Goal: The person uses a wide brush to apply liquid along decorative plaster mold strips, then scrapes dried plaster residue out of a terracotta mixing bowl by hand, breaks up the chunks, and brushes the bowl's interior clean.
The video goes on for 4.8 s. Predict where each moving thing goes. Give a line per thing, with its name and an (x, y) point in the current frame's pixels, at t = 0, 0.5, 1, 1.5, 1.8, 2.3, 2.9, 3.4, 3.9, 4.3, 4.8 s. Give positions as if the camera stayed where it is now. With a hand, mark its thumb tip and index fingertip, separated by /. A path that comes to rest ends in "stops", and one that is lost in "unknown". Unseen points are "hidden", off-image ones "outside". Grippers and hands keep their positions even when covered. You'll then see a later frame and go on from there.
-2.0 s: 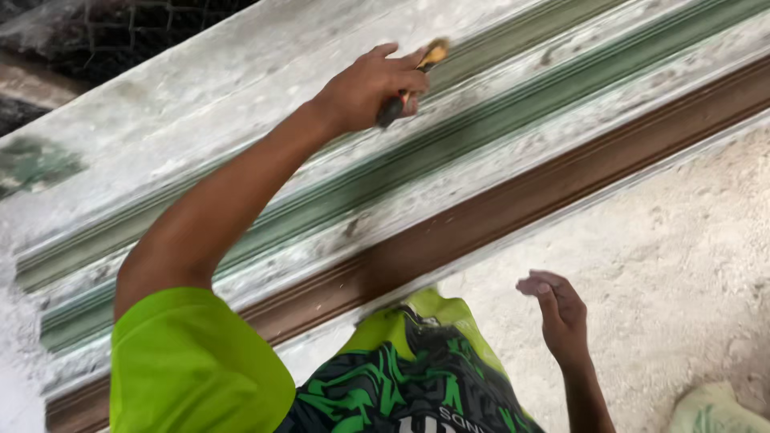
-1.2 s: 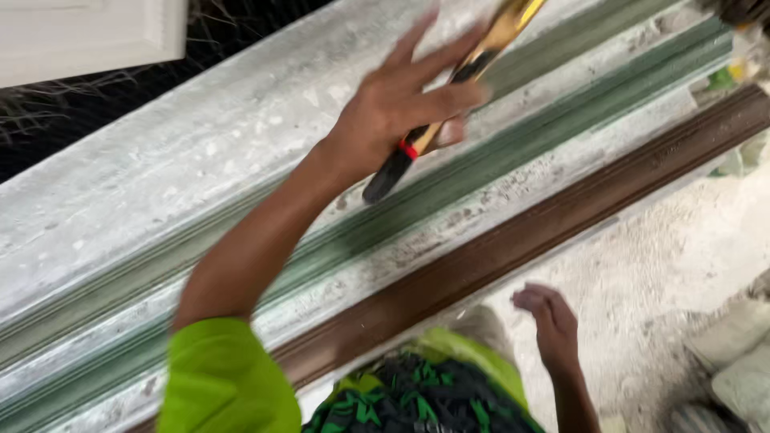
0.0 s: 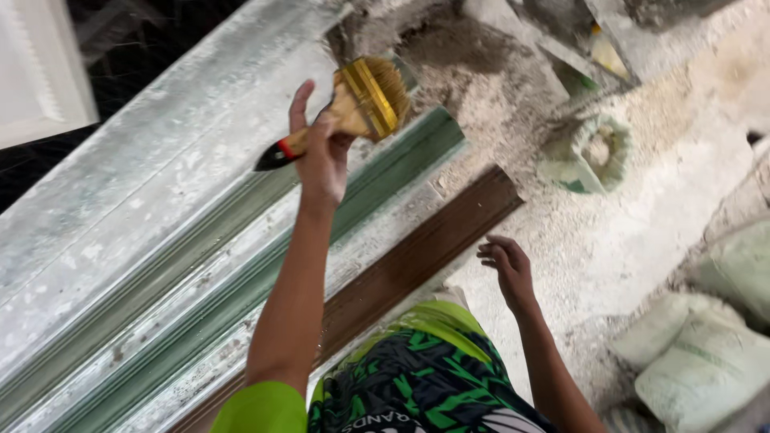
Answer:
wide wooden paintbrush with black-tipped handle: (343, 115) (422, 270) (535, 196) (453, 256) (384, 308) (291, 381) outside outside outside outside outside
left hand: (328, 121)/(313, 89) (427, 279)/(441, 261) (544, 205)/(555, 194) (451, 266)/(460, 257) (380, 318)/(391, 309) (287, 390)/(297, 380) outside outside outside outside outside
right hand: (496, 246)/(488, 236) (486, 263)/(479, 255) (494, 290)/(488, 281) (483, 327)/(479, 314) (436, 342)/(434, 329) (341, 429)/(342, 414) outside outside outside outside outside

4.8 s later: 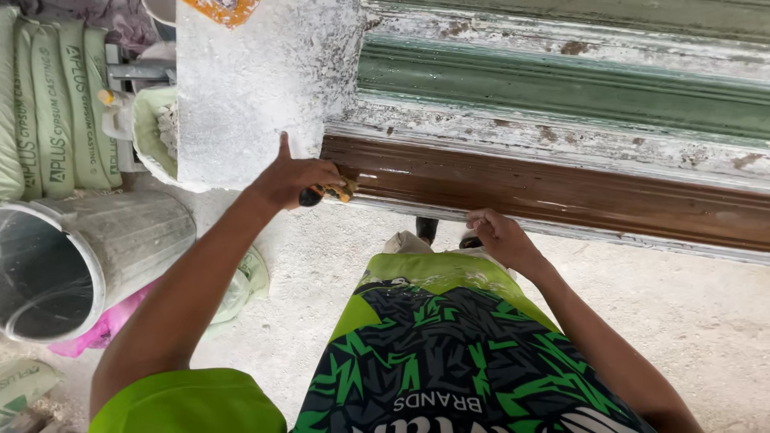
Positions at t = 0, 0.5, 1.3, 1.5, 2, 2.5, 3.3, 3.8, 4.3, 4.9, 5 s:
wide wooden paintbrush with black-tipped handle: (330, 191) (319, 155) (672, 186) (757, 195) outside outside outside outside outside outside outside
left hand: (322, 187)/(337, 182) (336, 169)/(339, 141) (682, 199)/(659, 191) (765, 208)/(767, 190) outside outside outside outside outside outside outside
right hand: (478, 224)/(470, 218) (505, 237)/(498, 233) (670, 290)/(661, 277) (724, 313)/(714, 300) outside outside outside outside outside outside outside

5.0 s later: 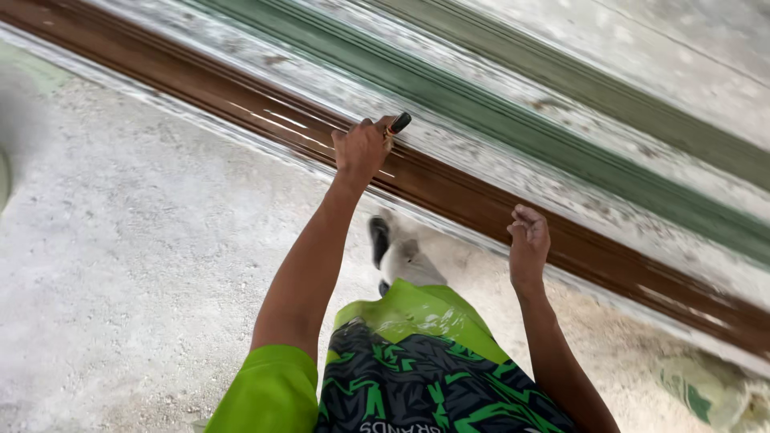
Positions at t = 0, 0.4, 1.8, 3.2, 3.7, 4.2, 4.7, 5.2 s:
wide wooden paintbrush with black-tipped handle: (390, 132) (280, 85) outside (486, 226) (654, 298) (760, 346) outside outside
left hand: (387, 139)/(388, 121) (282, 91)/(279, 74) outside (503, 233)/(506, 222) (665, 308)/(674, 296) outside outside outside
right hand: (514, 216)/(517, 202) (384, 135)/(381, 128) (219, 86)/(225, 85) (486, 345)/(488, 335) (621, 372)/(618, 362) (707, 372)/(701, 360) (720, 379)/(715, 367) (730, 403)/(722, 390)

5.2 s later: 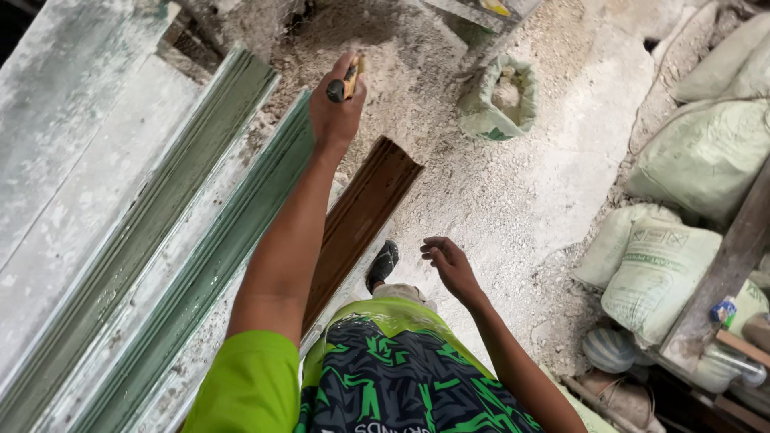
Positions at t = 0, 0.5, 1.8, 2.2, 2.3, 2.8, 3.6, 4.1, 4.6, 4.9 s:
wide wooden paintbrush with black-tipped handle: (348, 82) (243, 240) outside outside outside outside outside outside outside outside
left hand: (363, 70)/(354, 41) (252, 236)/(231, 217) outside outside outside outside outside outside outside outside
right hand: (429, 246)/(422, 238) (380, 216)/(371, 208) outside outside outside outside outside outside outside outside

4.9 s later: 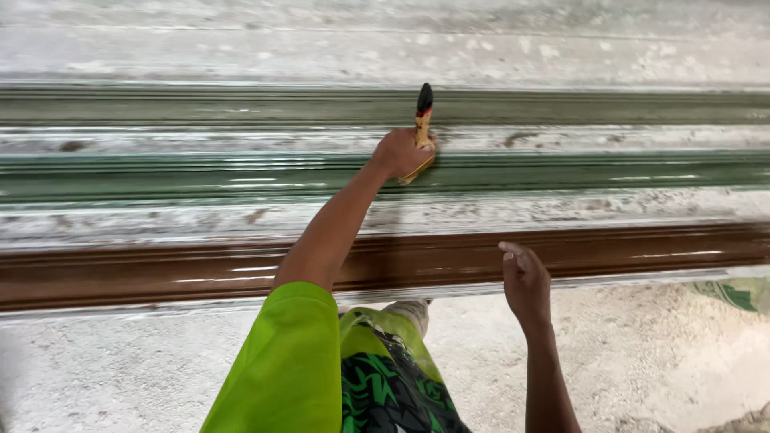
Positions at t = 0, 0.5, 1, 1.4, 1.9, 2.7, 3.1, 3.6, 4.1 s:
wide wooden paintbrush with black-tipped handle: (422, 131) (593, 145) (704, 158) outside outside (654, 162) (480, 148) (335, 150) (139, 153)
left hand: (436, 150)/(425, 143) (601, 159)/(589, 153) (720, 163)/(705, 160) outside/(768, 163) outside (665, 167)/(657, 151) (492, 154)/(479, 162) (348, 157)/(341, 161) (157, 163)/(145, 164)
right hand: (508, 254)/(503, 245) (698, 257)/(690, 251) outside (752, 226)/(746, 227) (748, 230)/(762, 205) (769, 201)/outside (608, 208)/(605, 192) (455, 206)/(449, 198) (268, 207)/(263, 198)

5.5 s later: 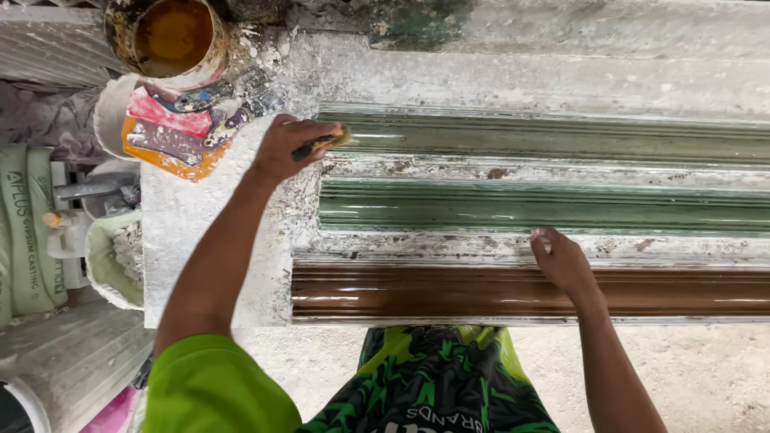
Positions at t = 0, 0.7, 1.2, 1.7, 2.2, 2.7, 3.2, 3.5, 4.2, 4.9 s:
wide wooden paintbrush with black-tipped handle: (325, 142) (448, 150) (606, 155) (753, 157) outside outside outside outside outside outside
left hand: (330, 152)/(337, 129) (437, 162)/(448, 150) (594, 167)/(606, 154) (746, 170)/(761, 152) outside outside outside outside outside outside
right hand: (533, 237)/(540, 235) (585, 247)/(608, 256) (564, 244)/(578, 254) (740, 277)/(735, 263) outside outside outside outside outside outside

